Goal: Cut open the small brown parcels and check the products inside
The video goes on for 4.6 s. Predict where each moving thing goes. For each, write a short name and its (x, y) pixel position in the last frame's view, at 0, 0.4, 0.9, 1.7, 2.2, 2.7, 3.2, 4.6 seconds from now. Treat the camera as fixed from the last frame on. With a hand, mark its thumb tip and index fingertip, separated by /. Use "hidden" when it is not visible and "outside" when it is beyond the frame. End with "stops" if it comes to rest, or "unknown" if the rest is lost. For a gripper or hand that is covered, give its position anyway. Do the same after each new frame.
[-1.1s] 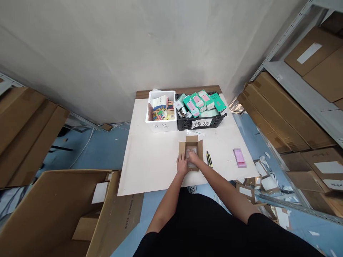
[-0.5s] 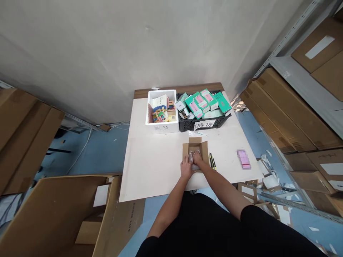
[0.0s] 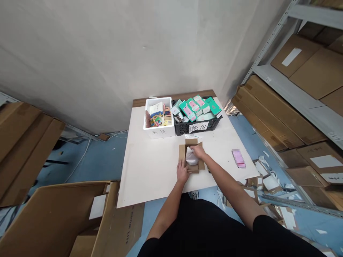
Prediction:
small brown cardboard box: (191, 156) (178, 157) (163, 161) (159, 158) stops
translucent white wrapping sheet: (191, 156) (197, 156) (187, 161) (190, 161) (186, 159) (181, 165) (183, 162) (197, 159)
left hand: (190, 174)/(189, 171) (175, 173)/(175, 172) (159, 179)/(159, 169) (182, 171)/(183, 164) (185, 164)/(182, 158) (178, 173)/(176, 179) (179, 169)/(179, 169) (186, 167)/(187, 163)
right hand: (193, 152)/(190, 151) (196, 149)/(194, 148) (191, 162)/(189, 151) (200, 168)/(199, 160) (187, 163)/(182, 157) (192, 174)/(186, 166) (194, 169)/(189, 159) (192, 161)/(190, 158)

